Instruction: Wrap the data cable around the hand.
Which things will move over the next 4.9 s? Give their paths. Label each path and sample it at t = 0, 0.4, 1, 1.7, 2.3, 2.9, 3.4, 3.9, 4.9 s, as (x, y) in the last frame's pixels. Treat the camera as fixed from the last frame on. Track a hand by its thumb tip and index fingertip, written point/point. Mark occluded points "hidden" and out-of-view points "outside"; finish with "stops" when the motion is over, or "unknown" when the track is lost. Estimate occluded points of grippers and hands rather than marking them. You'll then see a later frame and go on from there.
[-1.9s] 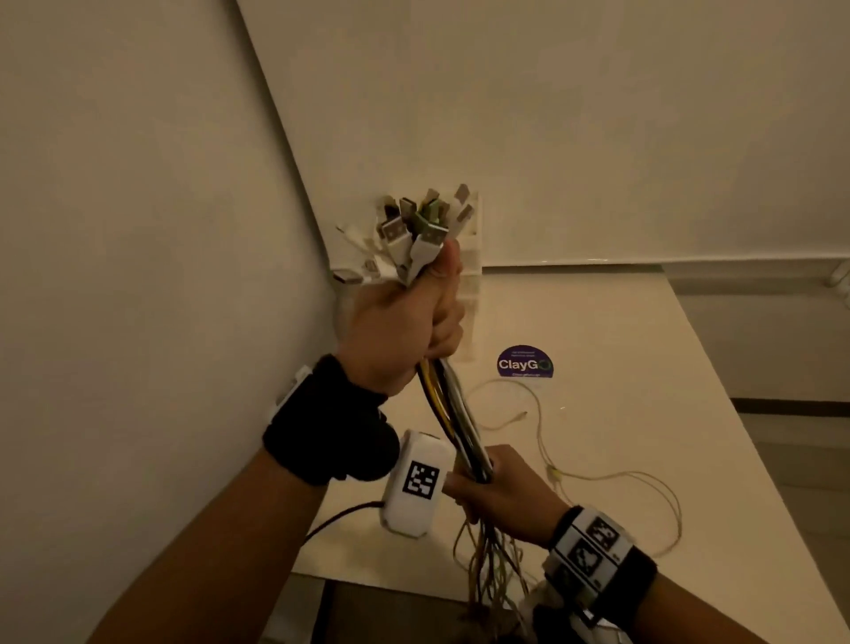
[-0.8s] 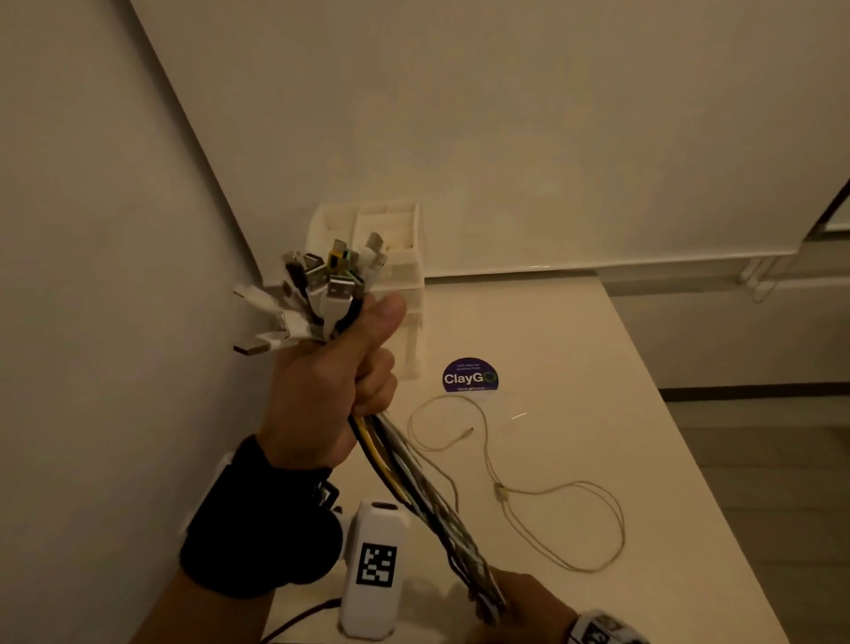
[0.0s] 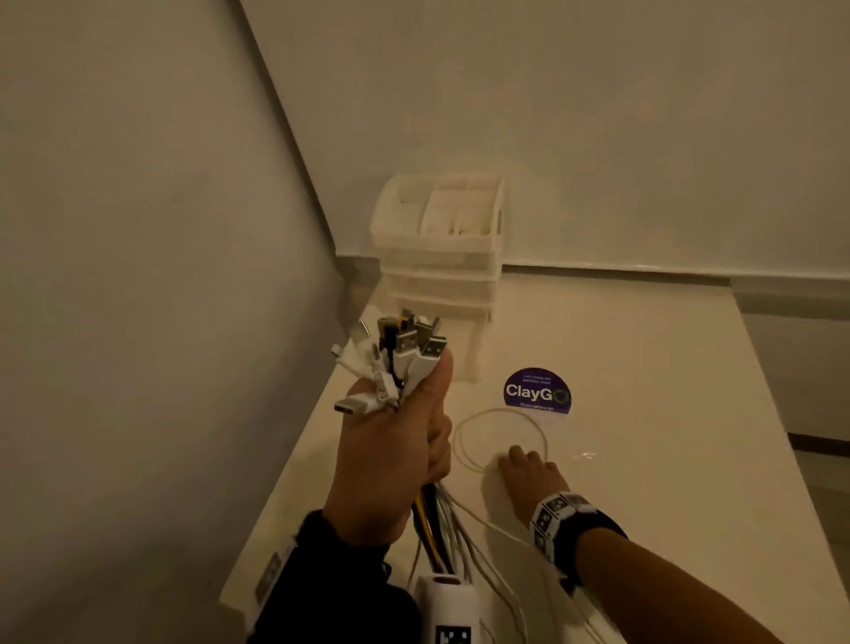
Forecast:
bundle of multicolored data cables: (425, 498) (420, 446) (499, 425) (513, 462) (499, 493) (441, 417) (535, 427) (459, 412) (433, 403)
single white data cable: (518, 458) (520, 451) (522, 453) (551, 558) (646, 539) (623, 438) (643, 462) (679, 384) (604, 423)
left hand: (454, 357)/(410, 421) (445, 339)/(418, 390) (569, 305)/(552, 348) (543, 307)/(559, 373) (638, 425)/(629, 422) (472, 281)/(462, 313) (612, 368)/(594, 343) (545, 366)/(545, 360) (472, 282)/(457, 288)
right hand: (518, 486)/(502, 449) (526, 492)/(495, 447) (606, 375)/(603, 361) (571, 427)/(540, 449) (670, 454)/(730, 527) (693, 493)/(681, 553) (669, 442)/(712, 502) (779, 460)/(787, 513) (739, 555)/(721, 604)

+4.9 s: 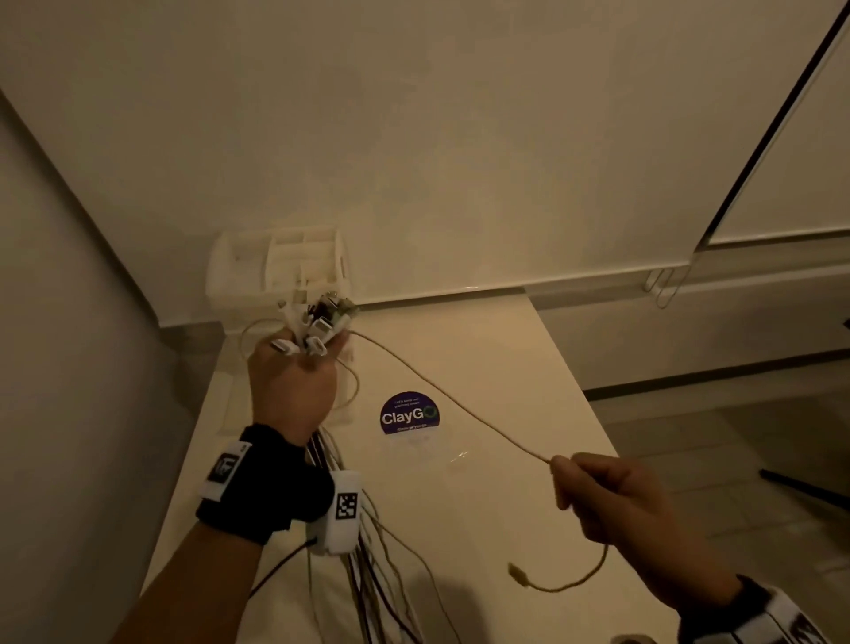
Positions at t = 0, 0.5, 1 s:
bundle of multicolored data cables: (321, 445) (286, 479) (287, 550)
single white data cable: (465, 409) (400, 543) (448, 640)
left hand: (336, 324)/(322, 331) (326, 360)/(301, 385) (332, 391)/(297, 423)

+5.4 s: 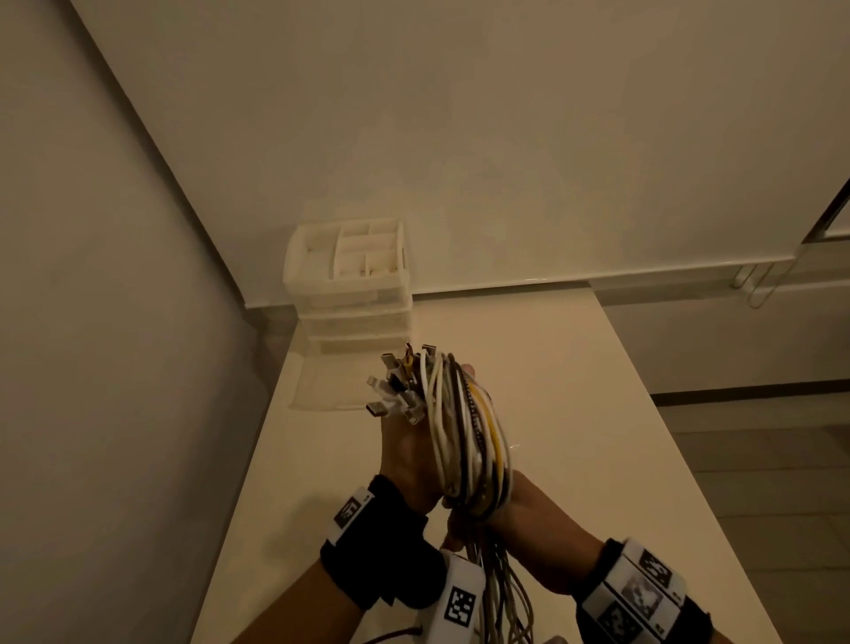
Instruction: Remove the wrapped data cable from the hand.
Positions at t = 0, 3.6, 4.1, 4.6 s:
bundle of multicolored data cables: (462, 438) hidden (496, 510) (461, 522)

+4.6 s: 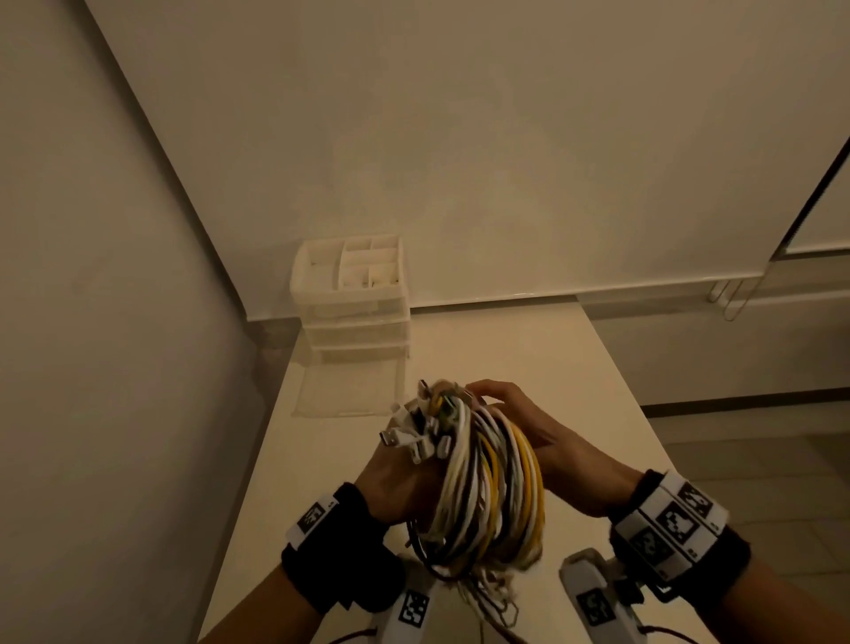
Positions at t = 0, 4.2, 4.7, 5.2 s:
bundle of multicolored data cables: (478, 485) hidden (384, 409) hidden
right hand: (492, 463)/(470, 396) (573, 505)/(542, 506) (419, 507)/(437, 412) unknown

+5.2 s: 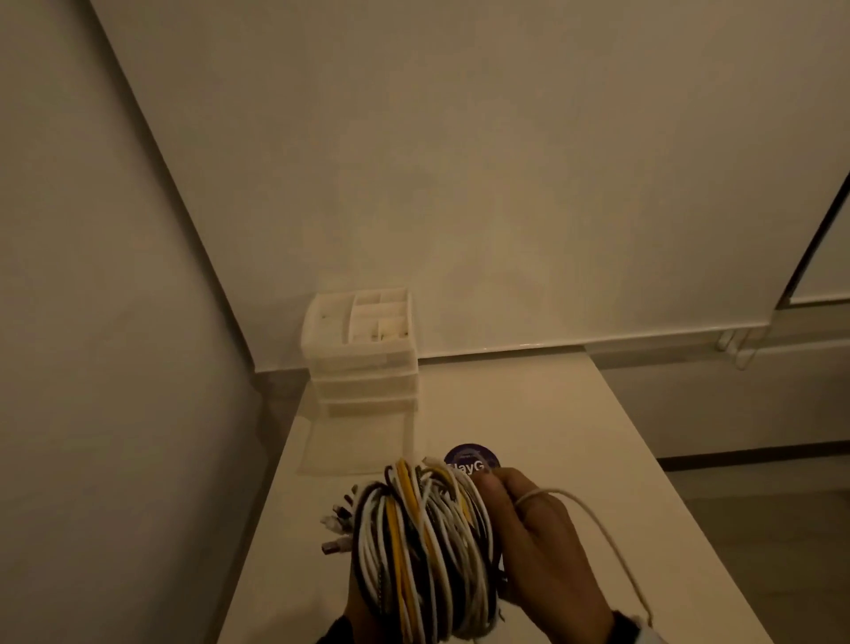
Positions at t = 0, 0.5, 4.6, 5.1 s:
bundle of multicolored data cables: hidden hidden (434, 542) (433, 583)

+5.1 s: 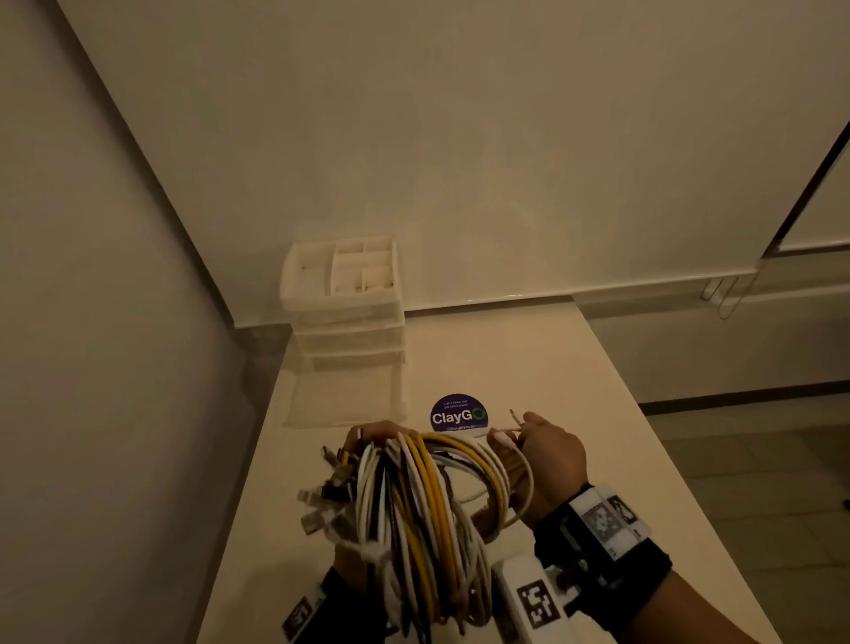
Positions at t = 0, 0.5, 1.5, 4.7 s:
bundle of multicolored data cables: (418, 524) (419, 579) (413, 559) hidden
right hand: (522, 425)/(511, 411) (498, 423)/(482, 411) (525, 455)/(510, 446) (493, 507)/(472, 470)

